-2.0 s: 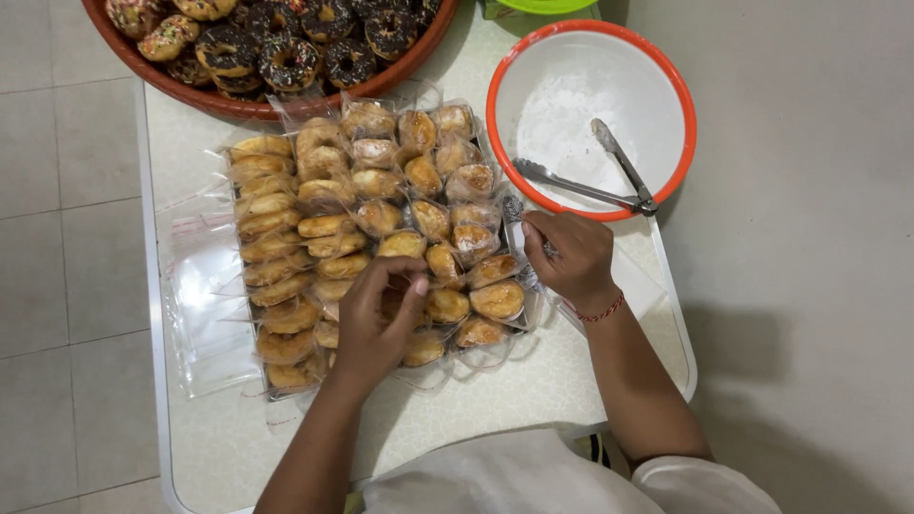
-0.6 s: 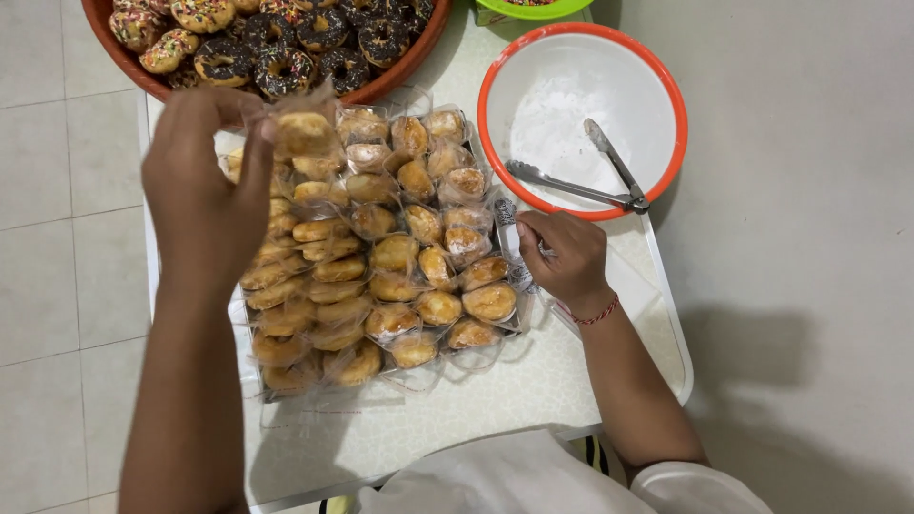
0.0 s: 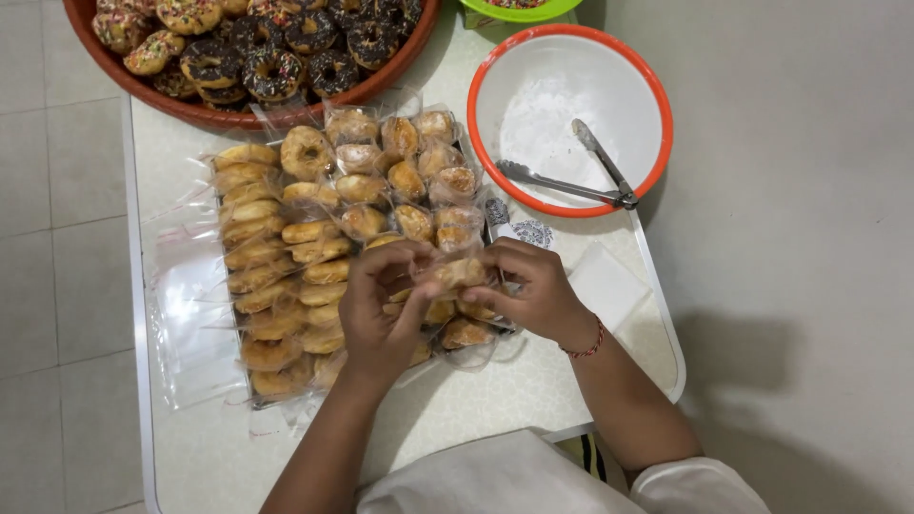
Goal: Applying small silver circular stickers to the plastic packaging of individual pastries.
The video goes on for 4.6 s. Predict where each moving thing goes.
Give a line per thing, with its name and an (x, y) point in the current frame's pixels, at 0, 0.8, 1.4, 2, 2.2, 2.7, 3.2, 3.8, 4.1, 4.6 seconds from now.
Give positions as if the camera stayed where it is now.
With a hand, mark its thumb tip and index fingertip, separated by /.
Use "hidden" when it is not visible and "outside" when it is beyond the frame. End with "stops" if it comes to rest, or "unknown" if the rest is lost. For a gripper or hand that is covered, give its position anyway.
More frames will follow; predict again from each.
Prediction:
bagged golden donut: (456, 274) (437, 265) stops
right hand: (458, 291)/(473, 270) (554, 265)/(515, 259) (514, 263)/(507, 250) (506, 255)/(497, 237) (507, 249)/(501, 237) (511, 244)/(503, 239) (509, 244)/(503, 239) (508, 244)/(504, 238) (508, 244)/(508, 242) (509, 241)/(512, 237)

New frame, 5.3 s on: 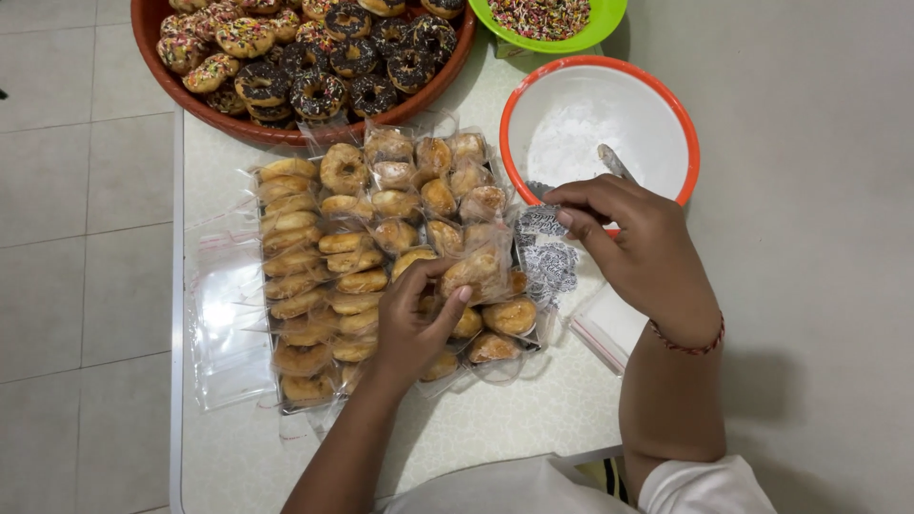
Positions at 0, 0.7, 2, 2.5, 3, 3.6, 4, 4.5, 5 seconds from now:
round silver printed sticker: (544, 221) (552, 239) (559, 218) (536, 233) (526, 216) (514, 223) (500, 240) (502, 247) (499, 269)
left hand: (463, 289)/(456, 266) (465, 291)/(457, 266) (464, 293)/(454, 266) (463, 289)/(452, 262) (464, 290)/(453, 262) (466, 291)/(458, 266) (468, 287)/(462, 260) (467, 289)/(468, 253) (463, 287)/(449, 248)
right hand: (565, 209)/(547, 200) (576, 229)/(554, 224) (602, 224)/(547, 201) (550, 228)/(535, 219) (538, 219)/(520, 193) (527, 225)/(529, 174) (516, 232)/(505, 216) (515, 232)/(512, 214) (514, 251)/(496, 247)

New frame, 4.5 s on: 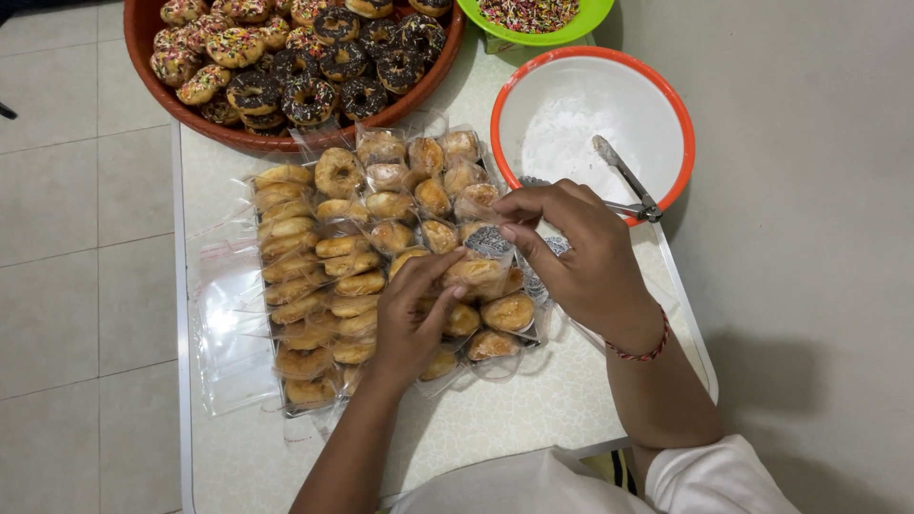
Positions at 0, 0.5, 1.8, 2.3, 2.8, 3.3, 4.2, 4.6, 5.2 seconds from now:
bagged golden donut: (474, 274) (466, 283) (462, 273) (450, 211) (310, 139) (327, 171) (332, 193) (342, 196) (342, 196)
round silver printed sticker: (488, 241) (488, 264) (468, 283) (458, 223) (315, 150) hidden hidden hidden hidden
left hand: (461, 285)/(461, 249) (457, 283)/(442, 245) (455, 280)/(431, 245) (444, 271)/(402, 228) (437, 272)/(387, 227) (434, 276)/(391, 232) (433, 273)/(397, 233) stops
right hand: (501, 226)/(497, 208) (503, 245)/(485, 241) (478, 286)/(463, 208) (468, 202)/(453, 163) (333, 135)/(326, 136) (330, 185)/(321, 168) (342, 207)/(325, 177) (510, 227)/(501, 196) (546, 259)/(544, 255)

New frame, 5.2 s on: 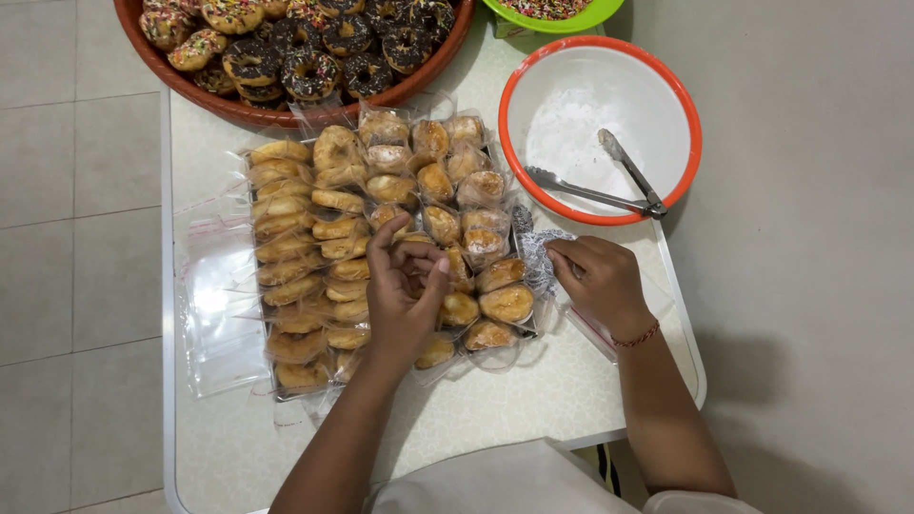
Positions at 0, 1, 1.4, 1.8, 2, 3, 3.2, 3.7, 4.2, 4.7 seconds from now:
bagged golden donut: (337, 148) (337, 148) (337, 148) (337, 148) (337, 148) (394, 157) (472, 267) (479, 268) (443, 256) (442, 254)
left hand: (440, 265)/(404, 220) (441, 263)/(405, 217) (443, 264)/(406, 217) (428, 264)/(416, 242) (298, 134)/(303, 135) (347, 152)/(338, 139) (448, 265)/(451, 252) (486, 294)/(462, 274) (437, 270)/(422, 272) (433, 269)/(427, 259)
right hand: (550, 250)/(547, 246) (553, 239)/(551, 231) (538, 264)/(542, 244) (539, 265)/(542, 238) (540, 264)/(541, 239) (554, 258)/(561, 264) (510, 301)/(515, 227) (493, 291)/(505, 258) (570, 263)/(559, 257) (558, 277)/(542, 251)

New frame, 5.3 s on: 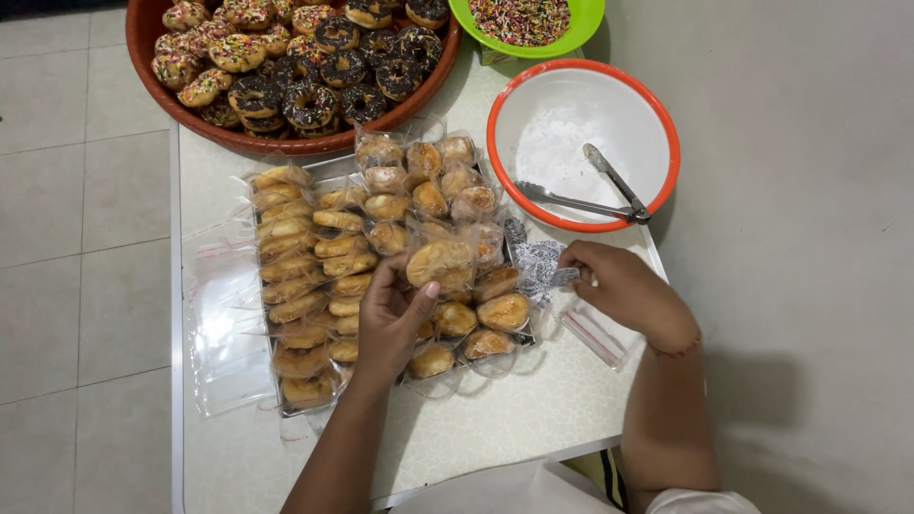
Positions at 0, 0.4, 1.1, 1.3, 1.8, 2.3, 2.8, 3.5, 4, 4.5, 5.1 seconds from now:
bagged golden donut: (441, 266) (450, 272) (452, 273) (449, 272) (447, 268) (443, 267) (456, 228) (331, 177) stops
round silver printed sticker: (566, 276) (537, 199) (477, 258) (467, 263) (457, 271) (447, 274) (463, 238) hidden hidden hidden hidden
left hand: (435, 281)/(427, 261) (436, 280)/(419, 251) (433, 282)/(416, 261) (431, 281)/(414, 261) (431, 280)/(409, 262) (428, 280)/(407, 263) (424, 278)/(397, 246) (424, 281)/(400, 248) (429, 282)/(393, 246) (409, 286)/(365, 245) (418, 292)/(396, 235)
right hand: (578, 284)/(563, 265) (542, 198)/(530, 180) (492, 248)/(483, 241) (496, 223)/(479, 239) (495, 214)/(470, 246) (480, 256)/(466, 214) (489, 232)/(465, 175) (346, 179)/(328, 163) (539, 257)/(528, 238) (551, 285)/(545, 265) (551, 286)/(546, 265)

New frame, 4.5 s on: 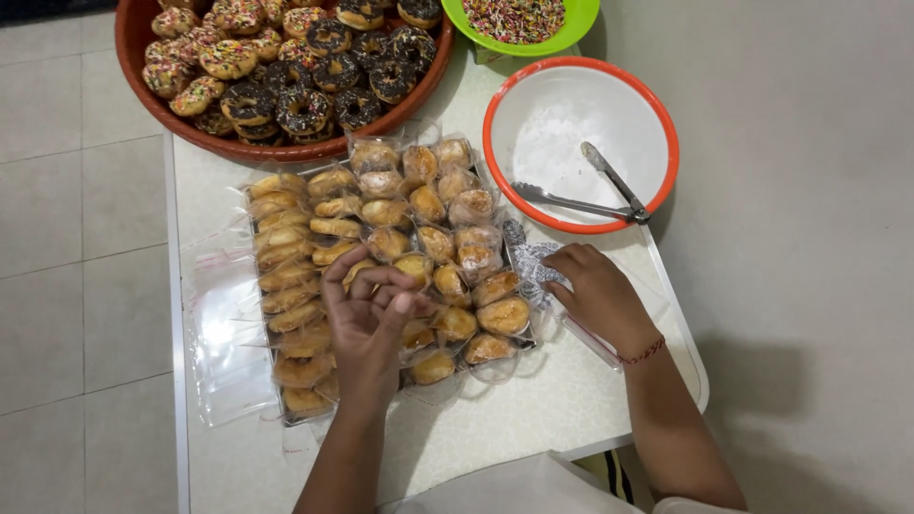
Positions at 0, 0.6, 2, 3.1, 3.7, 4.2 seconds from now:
bagged golden donut: (276, 186) (276, 186) (274, 174) (457, 284) (461, 274) (451, 288)
round silver printed sticker: hidden hidden hidden (528, 274) (520, 255) (514, 242)
left hand: (406, 295)/(361, 254) (414, 304)/(390, 246) (227, 171)/(236, 169) (445, 290)/(436, 285) (458, 287)/(434, 240) (437, 285)/(433, 257)
right hand: (550, 287)/(544, 266) (550, 288)/(545, 267) (546, 285)/(542, 271) (532, 283)/(519, 262) (482, 284)/(490, 265) (519, 256)/(543, 234)

